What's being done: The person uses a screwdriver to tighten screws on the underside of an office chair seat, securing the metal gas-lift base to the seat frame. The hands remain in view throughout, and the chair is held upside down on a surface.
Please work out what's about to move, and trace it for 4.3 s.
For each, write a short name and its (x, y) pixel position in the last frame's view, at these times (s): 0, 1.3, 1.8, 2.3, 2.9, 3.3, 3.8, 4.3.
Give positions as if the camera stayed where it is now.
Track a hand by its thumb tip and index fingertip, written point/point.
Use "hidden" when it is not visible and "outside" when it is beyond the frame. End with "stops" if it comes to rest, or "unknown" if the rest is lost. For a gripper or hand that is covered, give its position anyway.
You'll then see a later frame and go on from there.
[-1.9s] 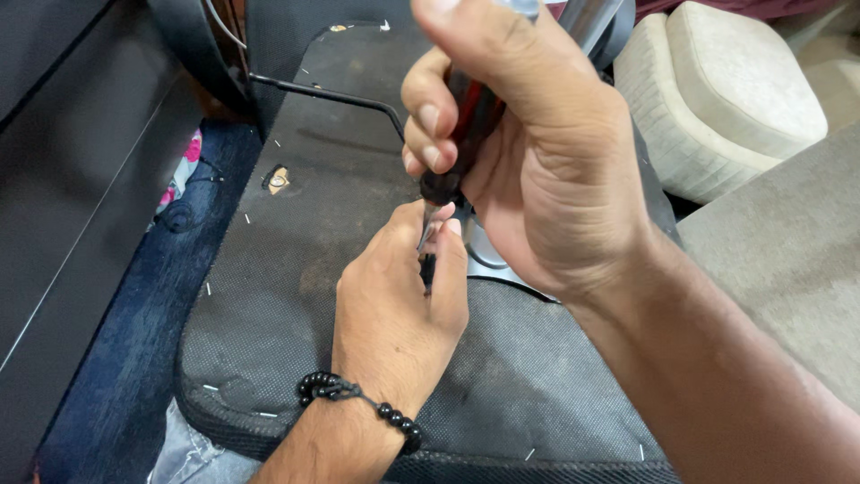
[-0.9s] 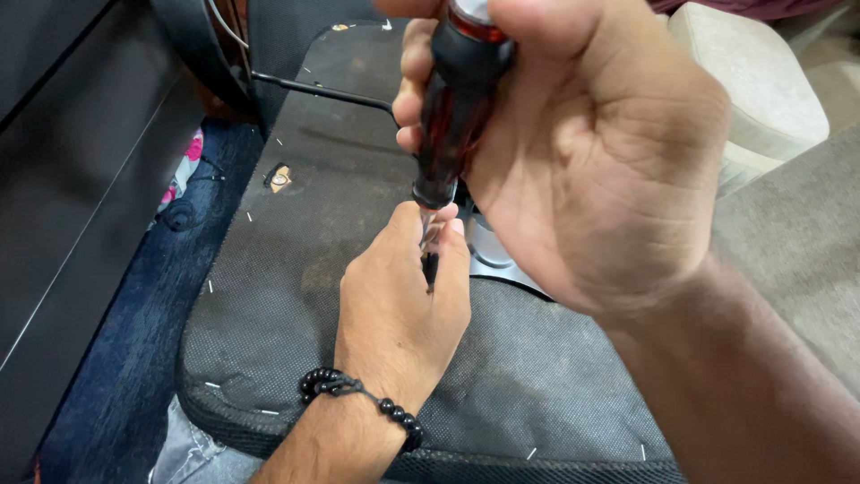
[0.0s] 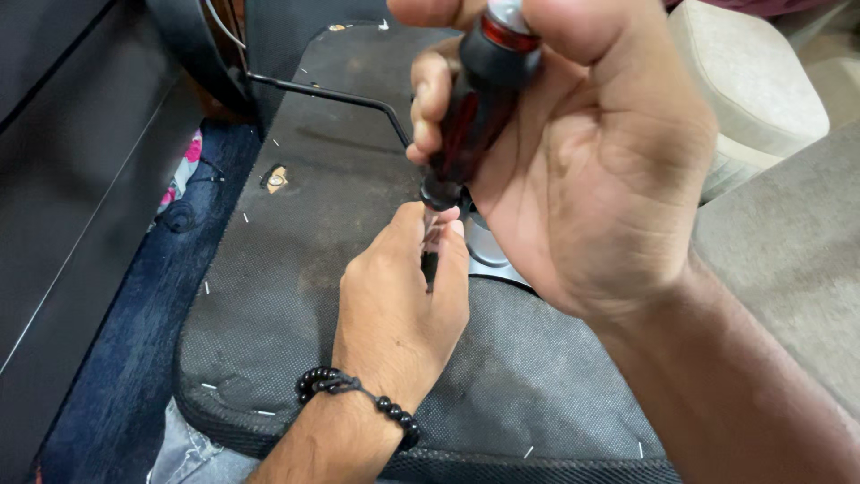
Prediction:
red and black screwdriver: (466, 134) (482, 136) (489, 130) (464, 140) (444, 147) (459, 146) (443, 150) (441, 139)
left hand: (458, 219)/(444, 211) (457, 230)/(445, 218) (456, 232)/(439, 202) (449, 231)/(444, 202) (451, 221)/(442, 232) (453, 227)/(443, 225) stops
right hand: outside/(463, 36) outside/(470, 6) outside/(498, 31) (486, 9)/(473, 42) outside/(432, 44) outside/(406, 80) (459, 24)/(446, 71) (517, 20)/(450, 57)

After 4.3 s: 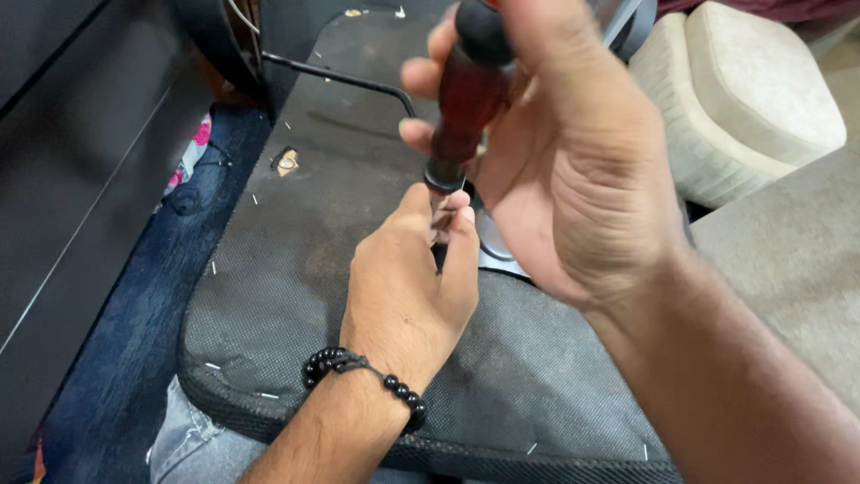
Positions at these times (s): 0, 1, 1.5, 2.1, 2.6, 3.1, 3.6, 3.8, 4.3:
red and black screwdriver: (462, 118) (514, 125) (520, 140) (502, 119) (495, 122) (504, 123) (481, 145) (501, 130) (525, 121)
left hand: (465, 211)/(455, 209) (470, 203)/(452, 222) (482, 205)/(466, 210) (465, 210)/(456, 200) (460, 221)/(455, 229) (460, 216)/(455, 225) (476, 197)/(468, 196) (475, 197)/(463, 198) (476, 214)/(460, 200)
right hand: outside/(476, 34) outside/(484, 50) (603, 35)/(501, 88) outside/(440, 73) (636, 43)/(438, 116) (651, 37)/(437, 114) (630, 61)/(500, 89) (570, 87)/(516, 73) (690, 3)/(552, 78)

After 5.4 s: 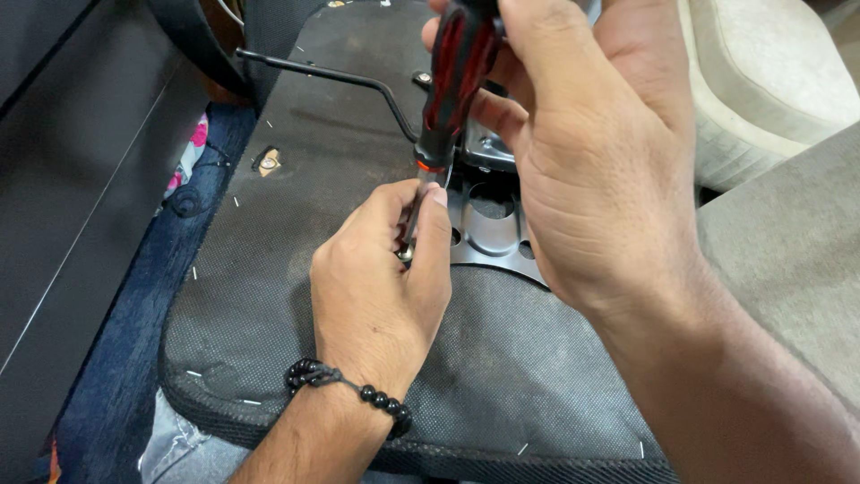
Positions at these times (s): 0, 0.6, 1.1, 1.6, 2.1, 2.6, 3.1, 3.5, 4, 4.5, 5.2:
red and black screwdriver: (450, 97) (465, 106) (443, 114) (442, 140) (487, 112) (503, 126) (475, 106) (497, 122) (505, 138) (511, 132) (500, 147)
left hand: (437, 190)/(423, 189) (444, 198)/(428, 191) (435, 204)/(426, 200) (441, 205)/(433, 218) (443, 204)/(431, 196) (450, 205)/(447, 179) (455, 195)/(423, 202) (462, 197)/(433, 201) (459, 203)/(437, 223) (451, 214)/(436, 219) (476, 234)/(449, 242)
right hand: outside/(486, 20) (517, 47)/(505, 21) (455, 43)/(472, 32) (449, 72)/(451, 72) (588, 23)/(536, 72) outside/(545, 76) outside/(504, 38) outside/(510, 59) outside/(505, 117) outside/(524, 123) (634, 9)/(504, 164)

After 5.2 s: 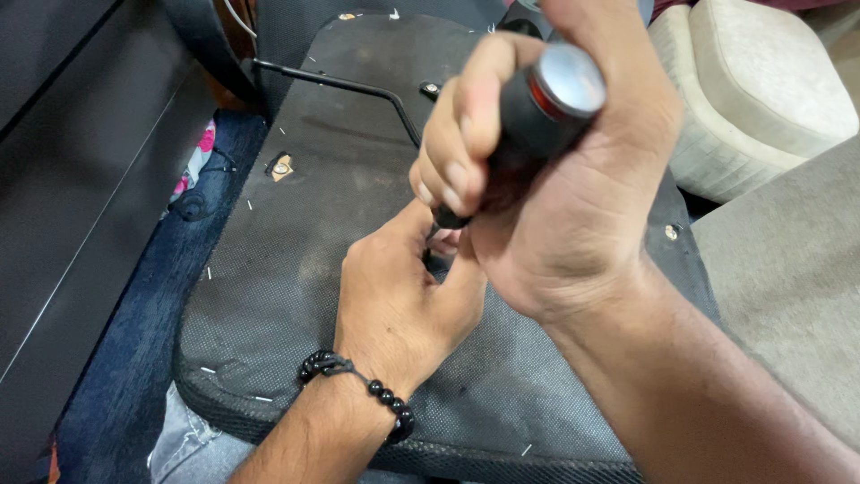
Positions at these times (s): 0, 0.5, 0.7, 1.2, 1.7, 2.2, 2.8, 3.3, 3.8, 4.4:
red and black screwdriver: (508, 155) (487, 126) (478, 114) (462, 139) (479, 154) (514, 113) (467, 125) (443, 98) (449, 151) (455, 122)
left hand: (480, 238)/(453, 245) (463, 204)/(451, 234) (467, 201)/(455, 223) (464, 211)/(441, 247) (467, 225)/(459, 201) (462, 232)/(457, 217) (457, 206)/(448, 196) (446, 200)/(435, 219) (458, 204)/(436, 179) (453, 200)/(439, 193)
right hand: (636, 30)/(511, 171) outside/(509, 53) outside/(514, 9) (518, 24)/(456, 134) (481, 69)/(449, 54) (462, 56)/(448, 151) outside/(485, 48) outside/(477, 38) (407, 44)/(427, 29) (479, 2)/outside

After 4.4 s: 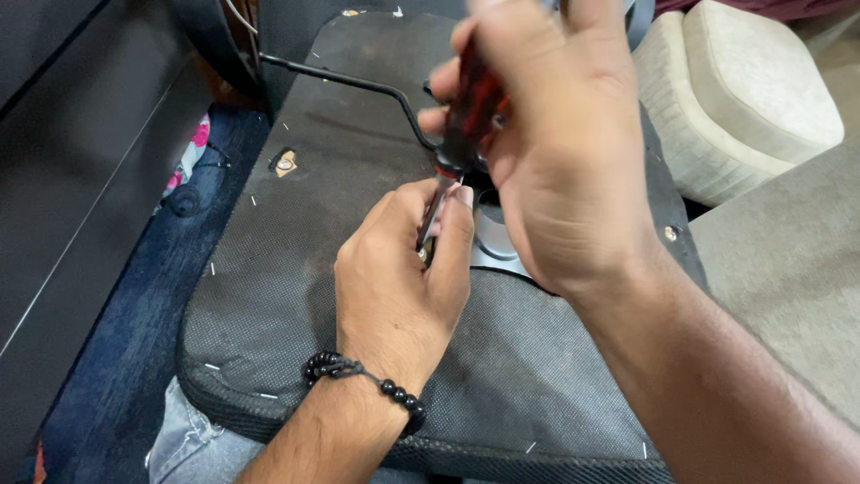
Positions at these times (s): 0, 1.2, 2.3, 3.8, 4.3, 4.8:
red and black screwdriver: (472, 114) (475, 116) (482, 130) (471, 119) (463, 149) (480, 121)
left hand: (460, 196)/(445, 188) (453, 204)/(445, 198) (461, 201)/(456, 199) (457, 203)/(449, 215) (460, 208)/(444, 231) (457, 210)/(448, 223)
right hand: outside outside/(494, 35) (429, 52)/(476, 38) outside/(448, 62) outside/(419, 84) outside/(423, 62)

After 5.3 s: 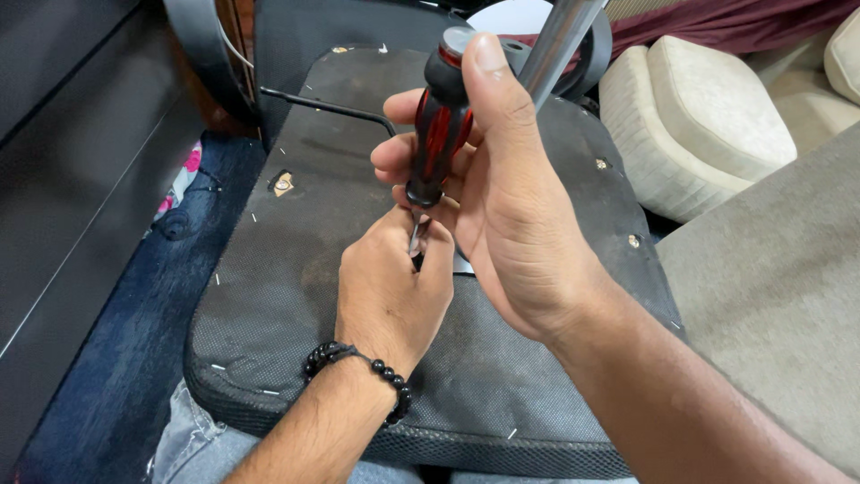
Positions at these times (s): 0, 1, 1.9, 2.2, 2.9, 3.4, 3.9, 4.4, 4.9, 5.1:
red and black screwdriver: (438, 137) (446, 137) (434, 153) (436, 152) (448, 153) (451, 151) (461, 155) (463, 155) (460, 161) (461, 162)
right hand: (500, 28)/(392, 117) (525, 46)/(406, 98) (440, 91)/(438, 80) (444, 90)/(438, 86) (467, 84)/(451, 89) (473, 80)/(451, 90) (478, 90)/(480, 87) (483, 77)/(479, 89) (477, 86)/(476, 92) (482, 88)/(480, 92)

